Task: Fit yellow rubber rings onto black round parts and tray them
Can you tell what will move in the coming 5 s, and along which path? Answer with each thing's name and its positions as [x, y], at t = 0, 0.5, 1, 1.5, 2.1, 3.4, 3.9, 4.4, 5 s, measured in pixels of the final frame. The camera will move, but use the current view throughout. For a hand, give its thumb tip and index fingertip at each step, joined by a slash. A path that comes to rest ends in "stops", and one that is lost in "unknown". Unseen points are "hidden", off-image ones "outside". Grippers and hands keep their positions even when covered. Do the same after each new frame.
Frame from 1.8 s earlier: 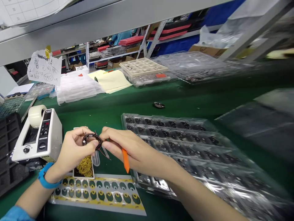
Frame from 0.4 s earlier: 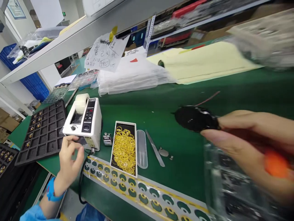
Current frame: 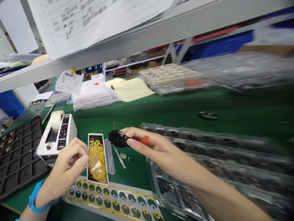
orange plastic stick: [144, 140] [140, 144] [138, 143] [137, 144] [143, 144] hidden hidden [198, 165] [138, 159]
black round part: [119, 139] [114, 151] [116, 151] [116, 151] [119, 148] hidden [111, 123] stops
black round part: hidden hidden hidden hidden hidden hidden outside [82, 133] [92, 131]
yellow ring: hidden hidden hidden hidden hidden hidden hidden [82, 133] [91, 131]
piece of clear tape: [96, 166] [117, 152] [115, 148] [115, 148] [118, 147] hidden hidden hidden hidden
left hand: [87, 153]/[84, 166] [111, 149]/[106, 162] [111, 147]/[106, 158] [110, 147]/[105, 158] [92, 136]/[89, 141] outside outside [78, 133]/[78, 122] [88, 132]/[90, 120]
right hand: [125, 140]/[125, 148] [125, 145]/[130, 155] [123, 144]/[130, 154] [122, 142]/[129, 154] [125, 143]/[131, 155] unknown

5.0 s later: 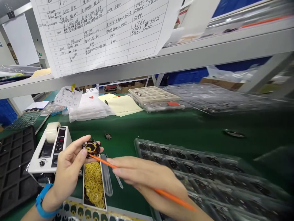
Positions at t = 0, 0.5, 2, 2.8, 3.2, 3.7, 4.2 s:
orange plastic stick: [140, 182] [158, 184] [117, 172] [130, 151] [109, 148] [179, 164] [177, 160]
black round part: [91, 148] [97, 149] [99, 154] [100, 147] [81, 137] [90, 145] [97, 150]
yellow ring: [91, 147] [97, 149] hidden [108, 157] hidden hidden hidden
left hand: [87, 148]/[89, 136] [99, 150]/[95, 136] [103, 152]/[103, 148] [103, 152]/[100, 138] [86, 141]/[81, 128] [95, 146]/[89, 134] [102, 151]/[96, 140]
right hand: [123, 176]/[110, 173] [127, 167]/[120, 161] [115, 159]/[108, 156] [112, 153]/[116, 160] [111, 152]/[109, 155] [186, 165]/[178, 166] [179, 158]/[171, 158]

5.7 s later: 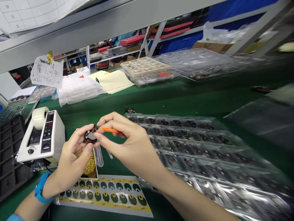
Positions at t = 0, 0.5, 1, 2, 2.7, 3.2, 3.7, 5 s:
orange plastic stick: [110, 130] [104, 136] [103, 130] [113, 157] [110, 157] [108, 154] [113, 161] [116, 142]
black round part: [91, 136] [88, 137] [92, 139] [87, 142] [86, 142] [84, 139] [82, 145] [86, 136]
left hand: [93, 142]/[95, 127] [92, 138]/[92, 131] [94, 138]/[92, 132] [88, 143]/[90, 132] [88, 144]/[91, 133] [89, 140]/[87, 134] [89, 144]/[86, 144] [90, 136]/[91, 138]
right hand: [98, 132]/[98, 140] [98, 135]/[97, 142] [96, 134]/[99, 142] [95, 140]/[91, 140] [93, 141]/[90, 140] [93, 138]/[90, 140] [95, 141]/[92, 146] [94, 134]/[106, 145]

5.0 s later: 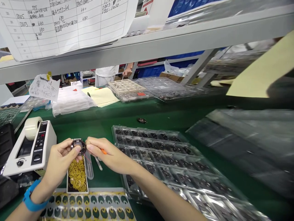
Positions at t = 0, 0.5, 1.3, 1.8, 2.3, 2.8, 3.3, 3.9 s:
orange plastic stick: [104, 152] [101, 148] [149, 130] [131, 131] [100, 144] [100, 144] [97, 144] [100, 142]
black round part: [79, 146] [81, 147] [115, 121] [105, 129] [86, 152] [86, 153] [84, 151] [86, 147]
piece of clear tape: hidden hidden [25, 185] [49, 171] [85, 151] [86, 153] [84, 151] [86, 147]
left hand: [82, 146]/[82, 148] [74, 150]/[84, 142] [21, 187]/[26, 190] [38, 172]/[35, 183] [81, 150]/[76, 162] [82, 151]/[77, 163] [82, 149]/[77, 160] [73, 142]/[71, 146]
right hand: [85, 144]/[96, 155] [82, 145]/[89, 156] [120, 125]/[117, 133] [112, 134]/[113, 139] [92, 146]/[97, 155] [92, 148]/[96, 156] [91, 148]/[96, 155] [91, 143]/[98, 153]

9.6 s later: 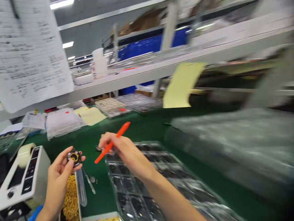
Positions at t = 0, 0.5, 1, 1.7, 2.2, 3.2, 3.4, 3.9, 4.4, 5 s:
orange plastic stick: [113, 142] [95, 160] [92, 179] [90, 176] [98, 170] [85, 172] [86, 168] [79, 173] [70, 186] [86, 163]
black round part: [74, 158] [65, 158] [63, 159] [69, 160] [69, 161] [75, 165] [76, 166] [51, 151] [56, 151] [58, 153]
yellow ring: [74, 158] [65, 159] [63, 159] [69, 160] [68, 161] [74, 165] [76, 165] hidden hidden hidden
left hand: [73, 157]/[71, 148] [63, 161]/[63, 148] [60, 159]/[61, 148] [68, 159]/[69, 150] [72, 159]/[71, 152] [79, 170]/[77, 155] [80, 171]/[79, 157] [58, 153]/[52, 143] [61, 154]/[56, 143] [63, 156]/[58, 145]
right hand: [107, 132]/[99, 149] [83, 160]/[80, 167] [83, 175]/[75, 179] [80, 167]/[71, 168] [85, 162]/[76, 163] [80, 161]/[77, 164] [82, 161]/[80, 166] [77, 176]/[79, 180] [76, 188]/[74, 187] [90, 163]/[86, 163]

